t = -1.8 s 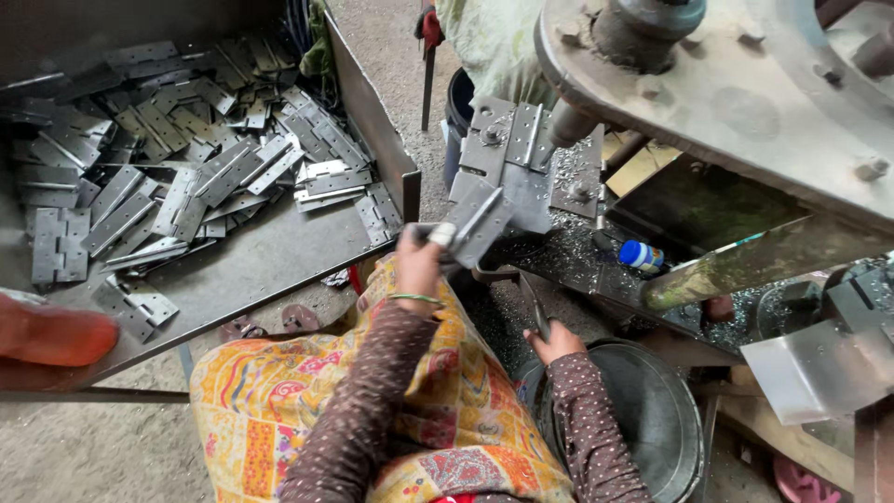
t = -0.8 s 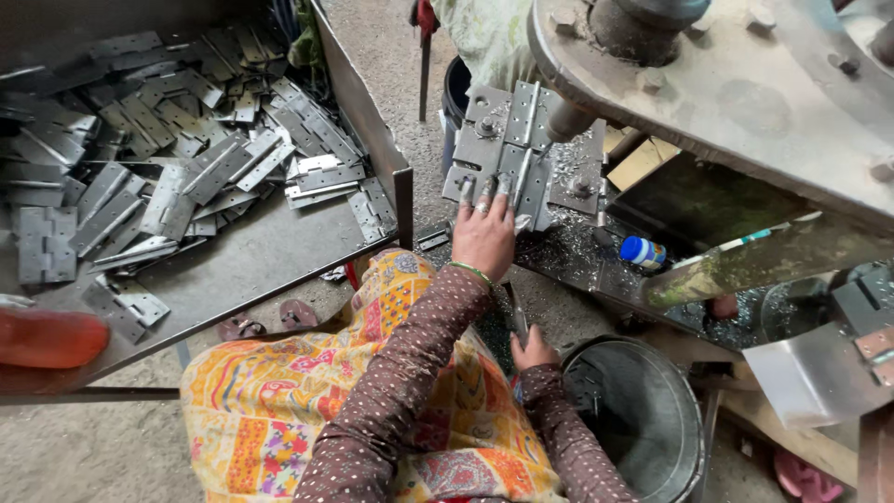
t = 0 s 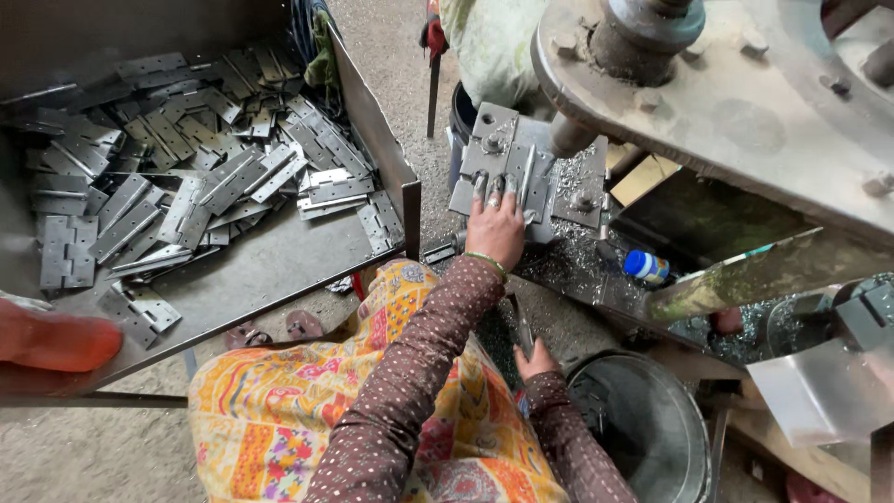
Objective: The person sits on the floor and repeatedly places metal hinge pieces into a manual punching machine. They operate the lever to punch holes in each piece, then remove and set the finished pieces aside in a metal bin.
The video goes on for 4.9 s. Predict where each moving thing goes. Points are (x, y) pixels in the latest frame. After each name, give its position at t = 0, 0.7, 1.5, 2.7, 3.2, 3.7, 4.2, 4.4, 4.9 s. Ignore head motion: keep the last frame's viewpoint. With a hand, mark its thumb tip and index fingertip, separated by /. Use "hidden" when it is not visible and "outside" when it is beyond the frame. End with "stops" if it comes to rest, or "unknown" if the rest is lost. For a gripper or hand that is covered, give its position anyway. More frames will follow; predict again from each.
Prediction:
metal machine lever handle: (522, 328) (526, 330) (537, 318) (540, 318) (524, 326) (527, 329) (538, 315) (520, 332) (535, 321)
steel butt hinge: (527, 179) (528, 167) (533, 166) (535, 210) (532, 196) (529, 175) (534, 162) (533, 162) (532, 145)
left hand: (514, 222)/(513, 209) (515, 200)/(514, 199) (518, 219)/(517, 220) (530, 247)/(521, 218) (521, 220)/(516, 206) (522, 201)/(516, 186) (520, 210)/(517, 199) (524, 202)/(521, 188) (519, 181)/(518, 180)
right hand: (517, 341)/(534, 340) (520, 352)/(535, 357) (529, 346)/(549, 350) (529, 342)/(547, 344) (516, 342)/(532, 344) (520, 342)/(539, 347) (528, 347)/(549, 354) (516, 347)/(532, 349) (525, 343)/(543, 343)

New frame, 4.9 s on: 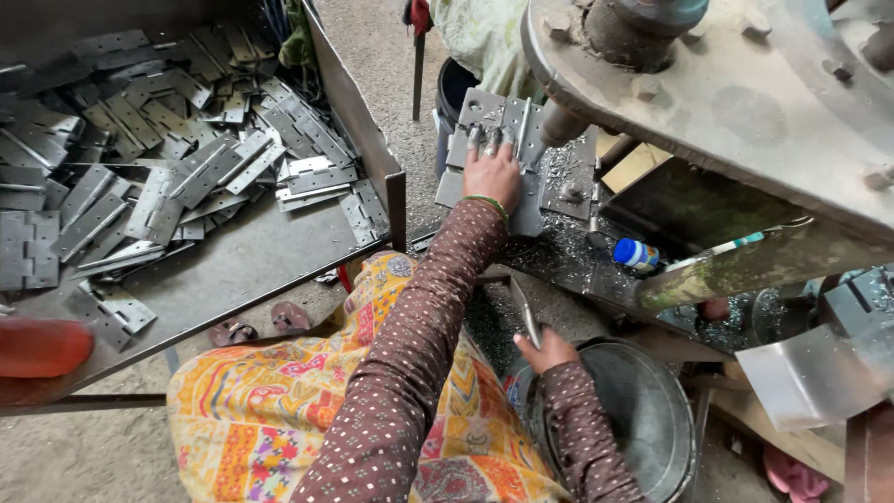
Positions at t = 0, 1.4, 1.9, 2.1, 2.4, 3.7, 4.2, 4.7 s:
metal machine lever handle: (527, 313) (547, 303) (540, 308) (534, 311) (532, 308) (523, 318) (531, 306) (530, 317)
steel butt hinge: (522, 131) (530, 127) (530, 127) (530, 127) (530, 127) (537, 117) stops
steel butt hinge: (320, 175) (336, 175) (323, 226) (343, 209) (475, 198) (530, 190) stops
left hand: (509, 170)/(509, 169) (321, 178)/(316, 168) (314, 241)/(307, 232) (335, 218)/(323, 208) (479, 214)/(477, 190) (519, 224)/(511, 210) (518, 217)/(510, 208) (512, 218)/(507, 204)
right hand: (517, 336)/(535, 335) (536, 329)/(547, 340) (527, 333)/(543, 335) stops

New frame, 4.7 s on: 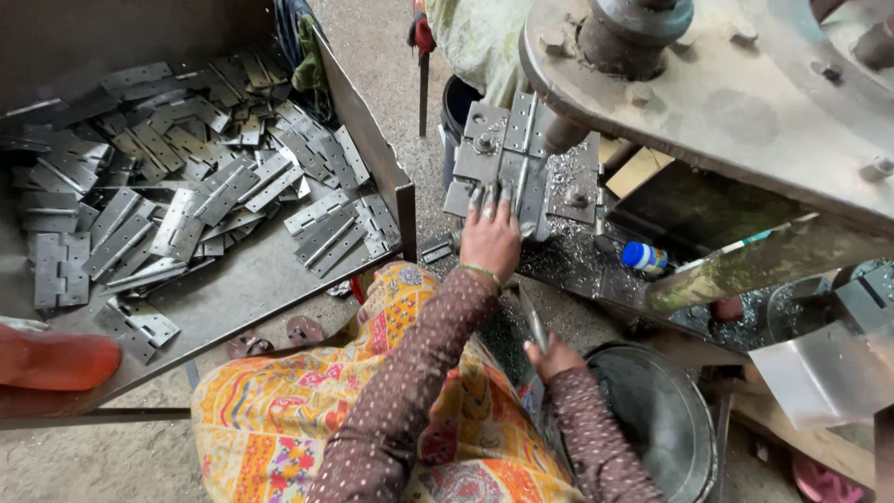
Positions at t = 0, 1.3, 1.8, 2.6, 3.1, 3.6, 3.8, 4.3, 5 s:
steel butt hinge: (521, 189) (528, 155) (530, 140) (536, 198) (509, 181) (524, 192) (522, 189) (523, 171) (527, 158)
left hand: (510, 221)/(504, 209) (512, 199)/(512, 194) (514, 179)/(512, 176) (546, 215)/(537, 211) (500, 213)/(479, 185) (511, 223)/(509, 207) (511, 224)/(508, 209) (517, 210)/(510, 196) (521, 201)/(517, 186)
right hand: (528, 340)/(548, 340) (529, 347)/(549, 354) (518, 345)/(530, 350) (531, 338)/(552, 343) (530, 339)/(551, 341) (530, 338)/(550, 342) (521, 339)/(539, 342) (529, 341)/(550, 348) (527, 345)/(541, 345)

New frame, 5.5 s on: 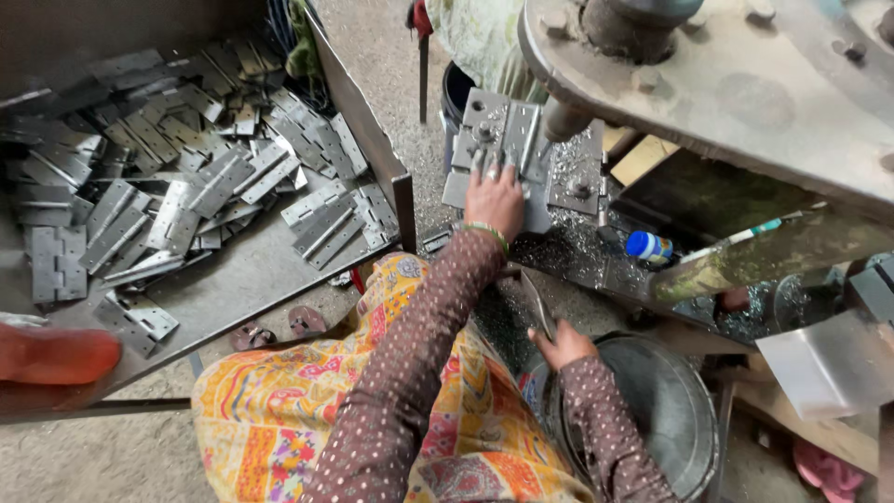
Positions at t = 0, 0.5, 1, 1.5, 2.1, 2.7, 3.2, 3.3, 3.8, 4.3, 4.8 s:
metal machine lever handle: (539, 306) (532, 320) (551, 306) (552, 302) (545, 310) (541, 308) (542, 305) (540, 303) (526, 320) (532, 320) (533, 309)
steel butt hinge: (528, 140) (532, 129) (526, 131) (526, 131) (526, 131) (526, 131) (525, 134) (525, 129) (535, 118) hidden hidden
steel butt hinge: (328, 232) (328, 232) (328, 232) (327, 228) (377, 190) (487, 207) (517, 210) (518, 203) (527, 189) (525, 167) (524, 167)
left hand: (510, 199)/(509, 191) (517, 198)/(515, 195) (326, 239)/(292, 209) (330, 247)/(317, 232) (363, 209)/(360, 199) (479, 224)/(446, 196) (523, 243)/(507, 228) (520, 227)/(508, 214) (521, 222)/(513, 200) (515, 198)/(512, 185) (513, 201)/(509, 186)
right hand: (535, 337)/(556, 340) (522, 334)/(538, 336) (539, 331)/(556, 341) (543, 328)/(558, 335) (534, 336)/(554, 342) (531, 335)/(554, 338) (528, 328)/(555, 326) (531, 328)/(556, 328) (519, 338)/(535, 339) (525, 335)/(543, 340) (528, 333)/(545, 337)

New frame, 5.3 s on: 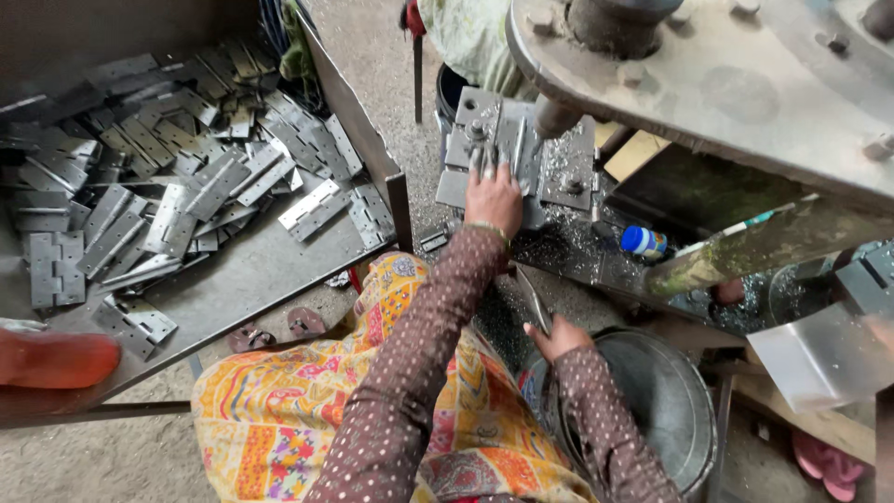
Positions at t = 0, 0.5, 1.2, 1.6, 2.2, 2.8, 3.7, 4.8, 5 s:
metal machine lever handle: (535, 302) (530, 316) (537, 309) (539, 305) (537, 304) (536, 305) (538, 304) (517, 321) (522, 322)
steel butt hinge: (517, 151) (524, 148) (526, 140) (526, 219) (487, 177) (509, 173) (516, 187) (512, 169) (515, 171)
left hand: (510, 193)/(505, 185) (514, 186)/(511, 175) (514, 185)/(512, 184) (518, 249)/(520, 235) (493, 194)/(494, 159) (524, 216)/(506, 201) (516, 213)/(508, 200) (508, 199)/(502, 182) (510, 210)/(506, 196)
right hand: (528, 337)/(549, 346) (523, 335)/(541, 337) (531, 337)/(550, 343) (529, 331)/(552, 333) (529, 329)/(549, 335) (530, 329)/(550, 334) (528, 330)/(548, 335) (515, 338)/(529, 340) (519, 340)/(533, 345)

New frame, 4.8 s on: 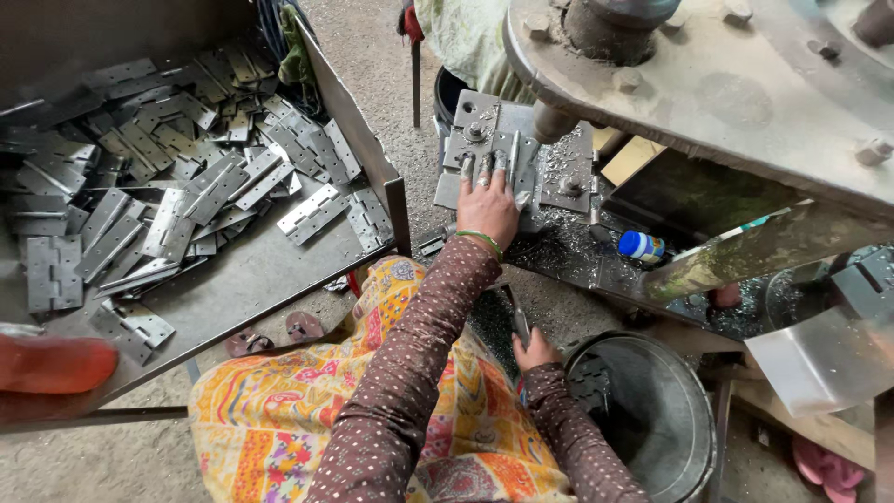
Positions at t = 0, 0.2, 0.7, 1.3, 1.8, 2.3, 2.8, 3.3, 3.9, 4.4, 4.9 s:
metal machine lever handle: (518, 319) (523, 319) (523, 313) (520, 317) (549, 302) (552, 296) (546, 301) (537, 305) (527, 310) (534, 307) (523, 315)
steel butt hinge: (513, 166) (516, 168) (524, 140) (521, 129) (522, 128) (522, 128) (522, 128) (522, 128) (525, 113) (521, 119) hidden
steel butt hinge: (313, 214) (313, 214) (313, 214) (313, 214) (313, 214) (329, 200) (325, 213) (482, 190) (518, 181) (513, 185) (514, 171)
left hand: (509, 196)/(502, 179) (510, 207)/(506, 193) (513, 187)/(510, 178) (509, 167)/(508, 163) (382, 207)/(373, 179) (326, 218)/(323, 203) (310, 216)/(304, 205) (495, 210)/(471, 172) (513, 208)/(501, 195) (503, 215)/(499, 201) (505, 212)/(501, 202)
right hand: (516, 335)/(530, 337) (520, 337)/(534, 342) (515, 334)/(532, 336) (519, 330)/(534, 331) (543, 328)/(565, 336) (544, 321)/(560, 334) (534, 326)/(553, 331) (528, 333)/(552, 337) (520, 332)/(538, 337) (530, 334)/(545, 333) (520, 336)/(538, 338)

